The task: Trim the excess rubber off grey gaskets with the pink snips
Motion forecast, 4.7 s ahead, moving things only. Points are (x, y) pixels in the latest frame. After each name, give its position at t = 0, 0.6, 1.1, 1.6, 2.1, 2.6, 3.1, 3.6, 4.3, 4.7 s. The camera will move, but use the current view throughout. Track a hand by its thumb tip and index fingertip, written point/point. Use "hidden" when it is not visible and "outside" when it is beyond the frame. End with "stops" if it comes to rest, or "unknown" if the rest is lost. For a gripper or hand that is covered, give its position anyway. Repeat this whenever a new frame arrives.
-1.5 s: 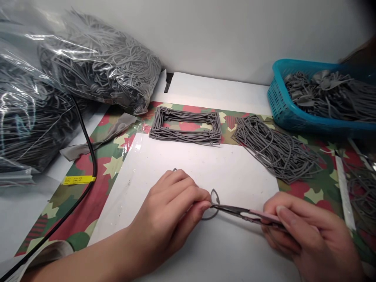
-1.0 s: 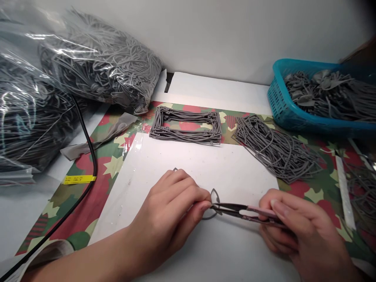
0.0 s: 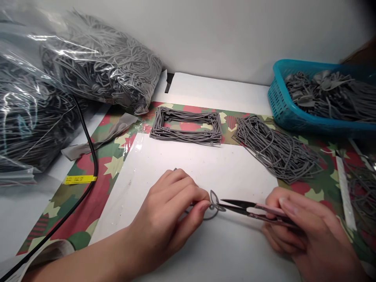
pink thread snips: (259, 211) (254, 214) (251, 216) (266, 197) (267, 193) (265, 193) (260, 183) (254, 186) (261, 219) (254, 232)
grey rubber gasket: (204, 202) (204, 202) (204, 202) (205, 203) (202, 199) (203, 197) (203, 197) (200, 198) (195, 201) (196, 205)
left hand: (199, 199)/(205, 213) (199, 199)/(206, 213) (200, 199)/(205, 213) (201, 202)/(208, 213) (191, 184)/(202, 183) (217, 220)/(211, 222) (219, 224)/(204, 228) (220, 220)/(217, 219) (210, 218)/(217, 233) (209, 220)/(219, 234)
right hand: (274, 192)/(273, 225) (269, 194)/(269, 226) (268, 197)/(268, 230) (283, 186)/(276, 211) (286, 185)/(277, 204) (284, 184)/(274, 204) (274, 183)/(258, 175) (261, 192)/(241, 178) (232, 223)/(249, 235) (225, 244)/(247, 255)

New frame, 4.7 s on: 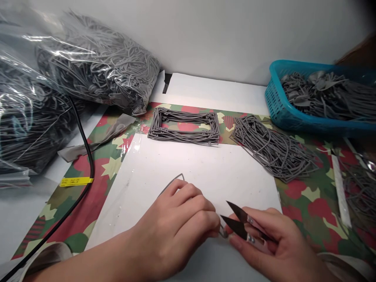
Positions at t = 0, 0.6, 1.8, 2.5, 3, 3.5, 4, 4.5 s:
pink thread snips: (251, 230) (250, 233) (249, 226) (259, 212) (261, 237) (246, 236) (250, 233) (249, 224)
grey rubber gasket: (194, 205) (198, 211) (197, 215) (195, 216) (194, 212) stops
left hand: (207, 220)/(216, 233) (239, 263)/(226, 236) (228, 242)/(230, 236) (215, 218)/(217, 232) (206, 214)/(217, 225) (210, 216)/(216, 223) (208, 214)/(216, 221) (207, 210)/(215, 219)
right hand: (223, 244)/(245, 253) (223, 246)/(237, 251) (218, 235)/(237, 250) (232, 219)/(229, 217) (246, 256)/(233, 225) (230, 242)/(235, 247) (233, 229)/(236, 240) (253, 214)/(228, 236)

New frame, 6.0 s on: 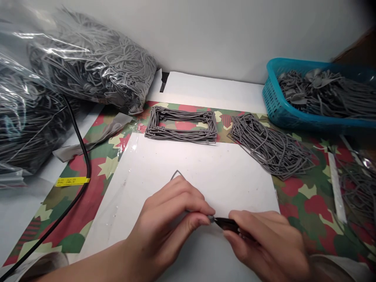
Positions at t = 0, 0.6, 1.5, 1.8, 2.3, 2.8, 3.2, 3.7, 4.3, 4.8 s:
left hand: (206, 209)/(213, 220) (208, 211)/(213, 223) (210, 213)/(214, 225) (208, 214)/(213, 227) (209, 214)/(214, 227) (208, 212)/(213, 230) (208, 214)/(213, 231) (207, 215)/(212, 231) (207, 217)/(212, 234) (209, 222)/(211, 239)
right hand: (228, 231)/(237, 248) (228, 228)/(232, 239) (229, 228)/(235, 245) (229, 228)/(231, 238) (230, 229)/(230, 236) (229, 231)/(232, 242) (229, 229)/(232, 242) (230, 232)/(229, 233) (231, 235)/(229, 237) (232, 237)/(232, 241)

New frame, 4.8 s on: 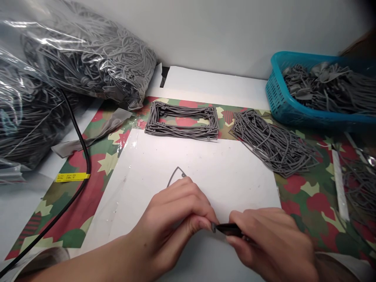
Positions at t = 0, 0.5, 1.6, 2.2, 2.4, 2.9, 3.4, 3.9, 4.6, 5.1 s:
pink thread snips: (240, 232) (241, 233) (240, 232) (239, 232) (238, 232) (238, 233) (242, 230) (238, 231) (240, 230) (247, 226)
left hand: (210, 218)/(212, 235) (210, 217)/(212, 235) (212, 214)/(213, 224) (211, 214)/(211, 226) (212, 217)/(209, 228) (208, 213)/(210, 226) (203, 211)/(208, 225) (206, 210)/(210, 222) (206, 213)/(211, 226) (206, 208)/(209, 221)
right hand: (233, 234)/(233, 237) (233, 241)/(230, 229) (233, 231)/(235, 244) (232, 234)/(242, 256) (230, 235)/(238, 250) (228, 234)/(231, 243) (230, 235)/(232, 244) (227, 234)/(227, 239) (227, 230)/(231, 242) (232, 226)/(233, 235)

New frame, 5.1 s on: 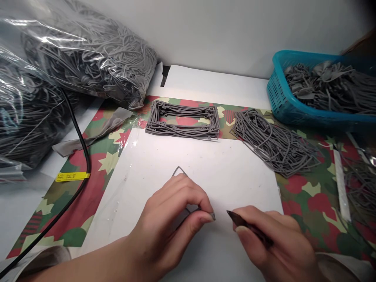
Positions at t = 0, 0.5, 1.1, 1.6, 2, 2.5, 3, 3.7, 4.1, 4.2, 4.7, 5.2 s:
pink thread snips: (248, 226) (247, 247) (245, 245) (243, 245) (239, 238) (237, 236) (236, 233) (235, 230) (234, 230) (234, 230) (234, 232) (249, 232)
grey rubber gasket: (190, 208) (190, 208) (191, 209) (193, 212) (193, 212) (192, 212) (193, 215) stops
left hand: (207, 207)/(210, 221) (218, 224)/(212, 243) (222, 226)/(214, 245) (219, 225)/(211, 242) (216, 220)/(215, 238) (217, 220)/(213, 235) (216, 221)/(212, 234) (216, 218)/(211, 227) (215, 219)/(209, 230) (214, 219)/(208, 228) (215, 219)/(210, 227) (219, 223)/(210, 228)
right hand: (233, 226)/(234, 235) (239, 252)/(234, 253) (230, 251)/(231, 250) (235, 250)/(234, 253) (231, 244)/(229, 244) (230, 240)/(227, 242) (228, 240)/(222, 236) (225, 237)/(222, 227) (226, 237)/(223, 228) (227, 236)/(222, 227) (225, 238)/(222, 232) (236, 236)/(231, 222)

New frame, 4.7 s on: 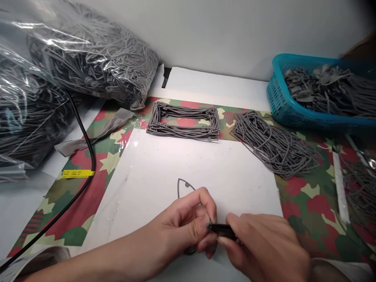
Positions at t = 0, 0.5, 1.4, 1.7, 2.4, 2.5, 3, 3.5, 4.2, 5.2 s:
pink thread snips: (233, 233) (249, 233) (255, 236) (249, 232) (251, 227) (250, 226) (250, 228) (253, 225) (238, 236) (237, 236)
left hand: (215, 219)/(209, 227) (219, 223)/(210, 228) (227, 229)/(217, 234) (223, 234)/(220, 245) (215, 233)/(228, 239) (212, 230)/(230, 236) (209, 220)/(221, 238) (211, 220)/(211, 229) (209, 220)/(213, 235) (211, 218)/(215, 238)
right hand: (224, 238)/(221, 233) (235, 236)/(230, 223) (217, 233)/(217, 233) (213, 243)/(221, 244) (224, 227)/(229, 239) (225, 225)/(227, 236) (224, 226)/(223, 242) (232, 233)/(222, 223) (231, 240)/(224, 237) (228, 240)/(224, 242)

